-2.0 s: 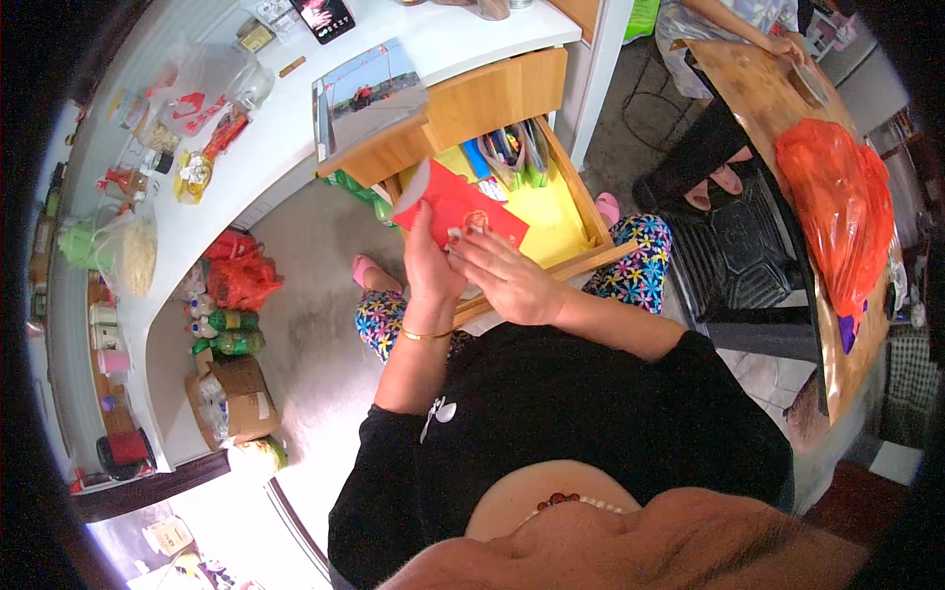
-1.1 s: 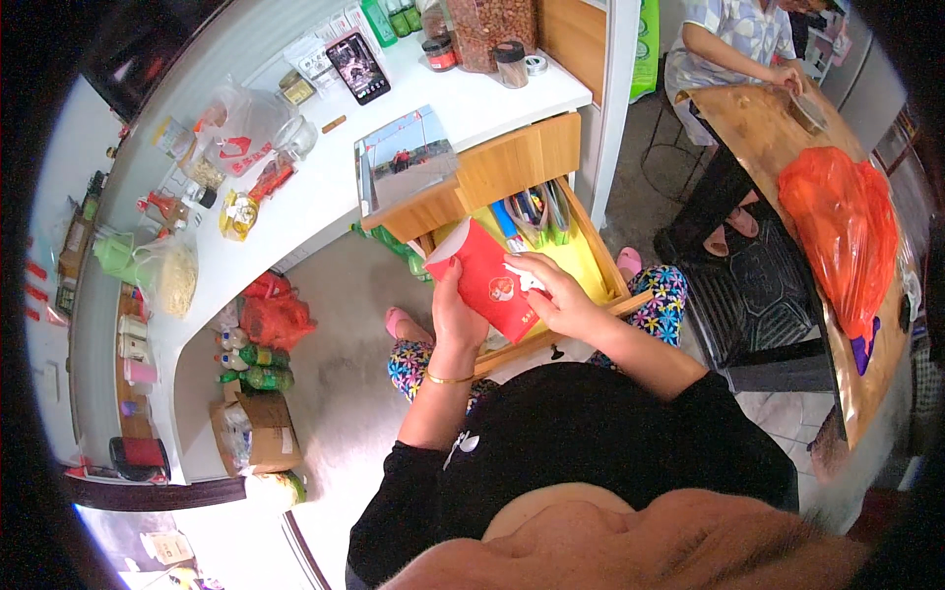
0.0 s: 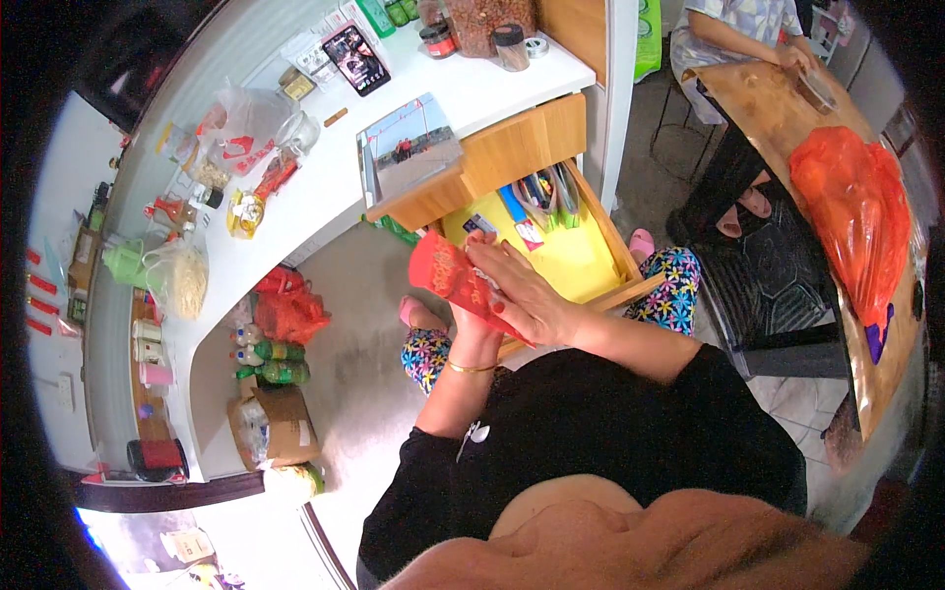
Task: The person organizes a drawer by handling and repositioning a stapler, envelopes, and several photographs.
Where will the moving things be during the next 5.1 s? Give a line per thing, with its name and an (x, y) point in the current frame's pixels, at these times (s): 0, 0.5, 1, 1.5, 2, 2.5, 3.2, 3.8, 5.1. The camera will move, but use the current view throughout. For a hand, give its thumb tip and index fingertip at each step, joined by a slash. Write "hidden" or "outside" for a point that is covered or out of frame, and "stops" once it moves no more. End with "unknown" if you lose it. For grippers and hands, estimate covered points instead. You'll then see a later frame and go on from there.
red envelope: (458, 277) (458, 284) (457, 267) (511, 273) (525, 283) (482, 248) (490, 258) (482, 236) (472, 232)
crumpled white tissue: (487, 277) (475, 274) (471, 315) (543, 255) (527, 244) (526, 262) (524, 275) (534, 266) (534, 291)
left hand: (456, 259)/(477, 237) (466, 251)/(499, 221) (476, 258)/(513, 234) (480, 267)/(487, 241) (513, 276)/(517, 263) (455, 253)/(462, 239) (467, 262)/(466, 252) (476, 246)/(476, 234) (497, 292)/(499, 281)
right hand: (499, 310)/(480, 250) (490, 327)/(473, 252) (495, 326)/(461, 298) (538, 279)/(520, 229) (540, 250)/(512, 237) (521, 323)/(493, 305) (521, 286)/(515, 274) (534, 271)/(527, 261) (539, 294)/(534, 289)

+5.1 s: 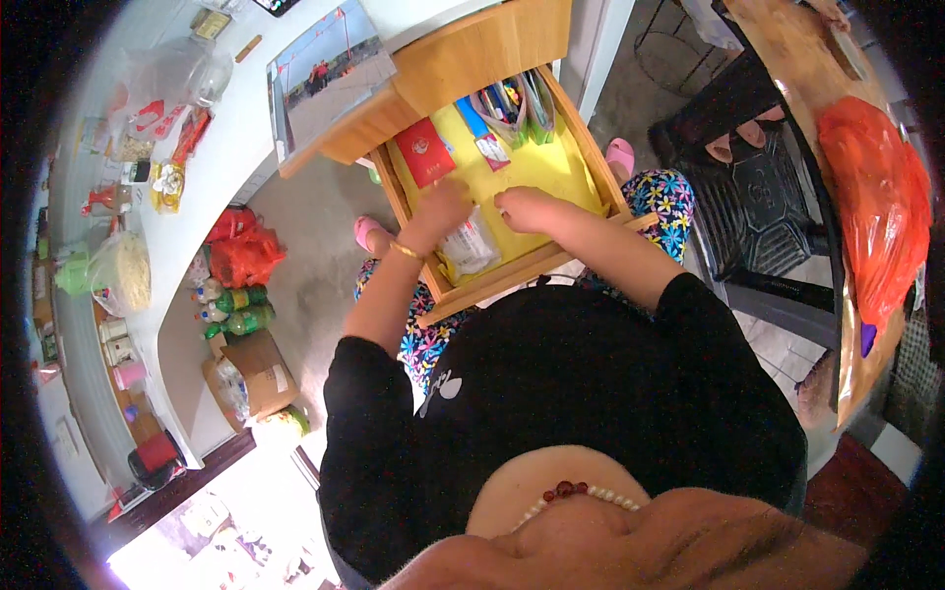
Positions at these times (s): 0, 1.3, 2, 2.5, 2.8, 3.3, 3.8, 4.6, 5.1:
crumpled white tissue: (502, 212) (513, 209) (510, 207) (505, 205) (501, 199) (508, 214) (514, 200) (527, 169) hidden
laminated photo with blue sky: (331, 71) (331, 71) (335, 60) (329, 52) (323, 75) (437, 208) (501, 184) (484, 219) (467, 194)
left hand: (460, 213)/(461, 201) (469, 212)/(460, 198) (352, 123)/(327, 94) (316, 117)/(315, 92) (289, 165)/(285, 134) (396, 277)/(406, 260) (434, 263)/(426, 225) (452, 240)/(479, 210) (381, 204)/(405, 168)
right hand: (508, 216)/(502, 209) (516, 215)/(509, 207) (512, 211)/(507, 206) (510, 211)/(505, 204) (503, 205)/(497, 198) (496, 157)/(455, 177) (544, 188)/(520, 162) (536, 186)/(520, 150) (527, 194)/(511, 151)

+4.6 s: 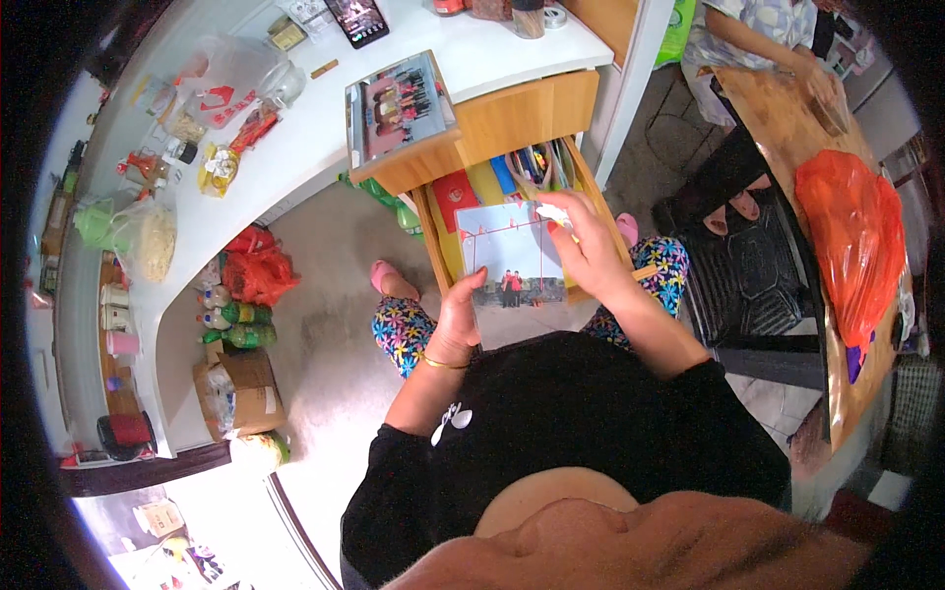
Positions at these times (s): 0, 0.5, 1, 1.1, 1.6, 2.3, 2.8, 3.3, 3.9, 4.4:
crumpled white tissue: (552, 214) hidden hidden hidden hidden hidden (486, 72) (473, 76) (486, 64) (493, 77)
laminated photo with blue sky: (511, 255) (499, 231) (486, 111) (480, 95) (446, 74) (476, 65) (464, 100) stops
stack of laminated group photos: (399, 109) (399, 109) (393, 109) (393, 107) (314, 90) hidden hidden hidden (408, 89) (408, 89)
wooden picture frame with photo: (403, 118) (403, 118) (397, 116) (398, 115) (318, 93) (415, 61) (434, 72) (421, 73) (420, 52) (420, 50)
left hand: (481, 271)/(504, 251) (428, 227)/(451, 202) (359, 152)/(383, 145) (368, 148)/(389, 141) (294, 131)/(301, 130) (444, 82)/(433, 74) (403, 83)/(373, 82) (366, 91)/(353, 84) (362, 72)/(364, 60) (363, 115)/(363, 95)
right hand: (558, 229)/(548, 197) (550, 235)/(540, 199) (539, 106)/(530, 77) (530, 87)/(523, 64) (485, 62)/(486, 47) (492, 57)/(498, 41) (486, 76)/(483, 60) (474, 77)/(476, 59) (487, 69)/(490, 48) (474, 78)/(469, 47)

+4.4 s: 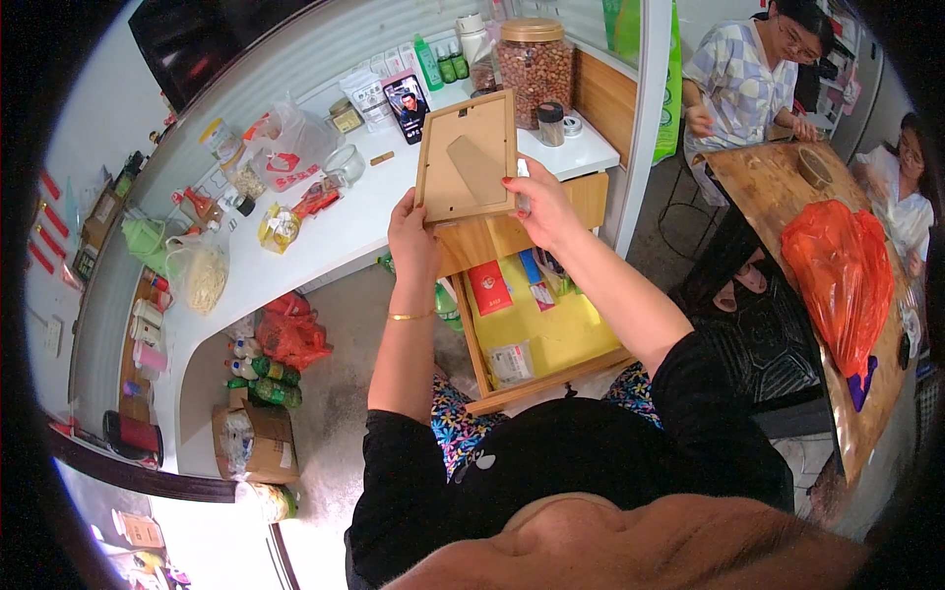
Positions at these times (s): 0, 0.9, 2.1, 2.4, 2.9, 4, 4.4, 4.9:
crumpled white tissue: (523, 183) hidden (531, 327) (525, 341) (534, 343) (549, 270) (509, 356) (563, 295)
wooden picture frame with photo: (467, 156) (503, 266) (532, 304) (529, 307) (533, 314) (561, 324) (530, 308) (533, 320)
left hand: (420, 206)/(419, 189) (469, 305)/(483, 293) (507, 349)/(512, 322) (506, 346)/(512, 318) (512, 352)/(516, 323) (539, 366)/(544, 328) (484, 324)/(506, 310) (511, 344)/(516, 318)
right hand: (509, 183)/(504, 156) (533, 352)/(505, 315) (557, 348)/(542, 331) (548, 363)/(534, 346) (555, 354)/(541, 342) (563, 282)/(553, 258) (527, 366)/(509, 346) (578, 306)/(560, 293)

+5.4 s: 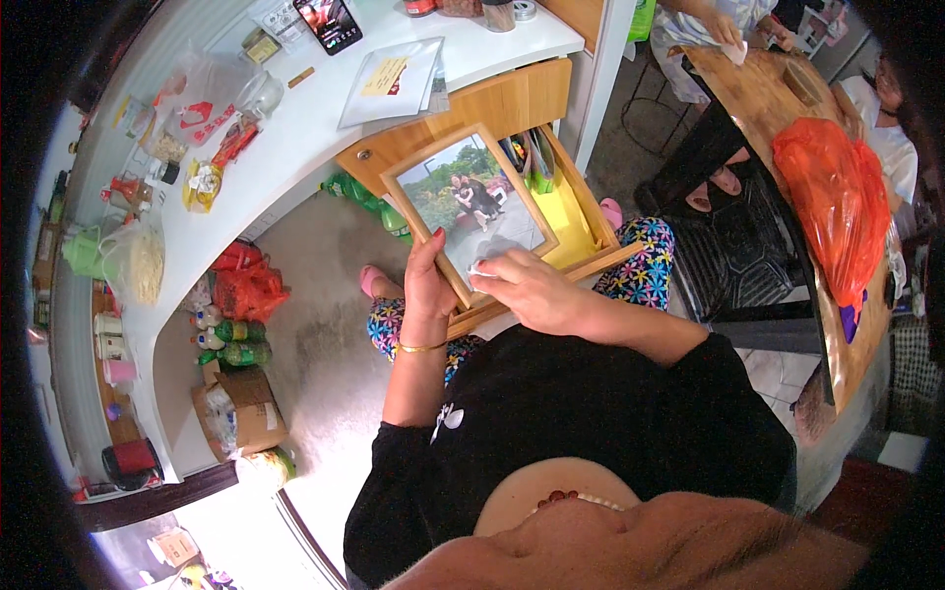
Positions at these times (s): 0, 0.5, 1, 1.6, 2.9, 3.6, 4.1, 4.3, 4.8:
crumpled white tissue: (478, 271) (478, 270) (533, 186) (538, 173) (554, 180) (560, 176) (533, 231) (543, 243) (561, 266)
wooden picture frame with photo: (470, 212) (465, 208) (501, 232) (506, 238) (514, 235) (511, 234) (463, 217) (498, 227) (489, 244)
left hand: (443, 232)/(447, 213) (441, 233)/(439, 210) (471, 262)/(472, 237) (485, 268)/(490, 237) (486, 258)/(491, 238) (474, 257)/(491, 235) (429, 241)/(449, 222) (462, 250)/(476, 235) (464, 252)/(473, 245)
right hand: (502, 290)/(480, 274) (502, 289)/(479, 275) (553, 198)/(539, 182) (556, 186)/(542, 174) (570, 195)/(558, 182) (548, 193)/(529, 174) (522, 242)/(495, 222) (531, 220)/(501, 224) (566, 240)/(549, 242)

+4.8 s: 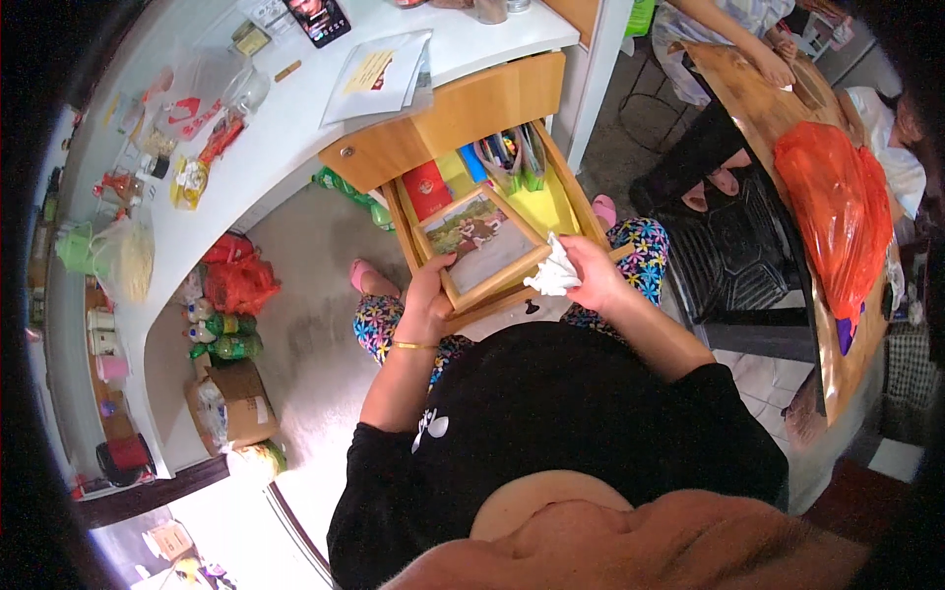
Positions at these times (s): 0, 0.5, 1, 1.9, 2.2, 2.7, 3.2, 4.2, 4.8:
crumpled white tissue: (552, 270) (521, 245) (503, 218) (506, 210) (491, 210) (488, 215) (479, 226) (482, 243) (467, 245)
wooden picture frame with photo: (478, 245) (462, 217) (459, 193) (472, 182) (460, 185) (449, 188) (447, 190) (438, 198) (438, 198)
left hand: (452, 253)/(462, 245) (441, 225)/(450, 222) (442, 214)/(447, 214) (457, 224)/(467, 224) (450, 225)/(460, 225) (442, 225)/(449, 222) (440, 226)/(447, 225) (447, 235)/(456, 237) (391, 80)/(360, 57)
right hand: (558, 244)/(541, 245) (517, 216)/(511, 219) (507, 194)/(504, 198) (509, 182)/(517, 181) (492, 184)/(500, 180) (493, 199)/(496, 194) (486, 210)/(481, 205) (477, 234)/(474, 237) (463, 238)/(465, 231)

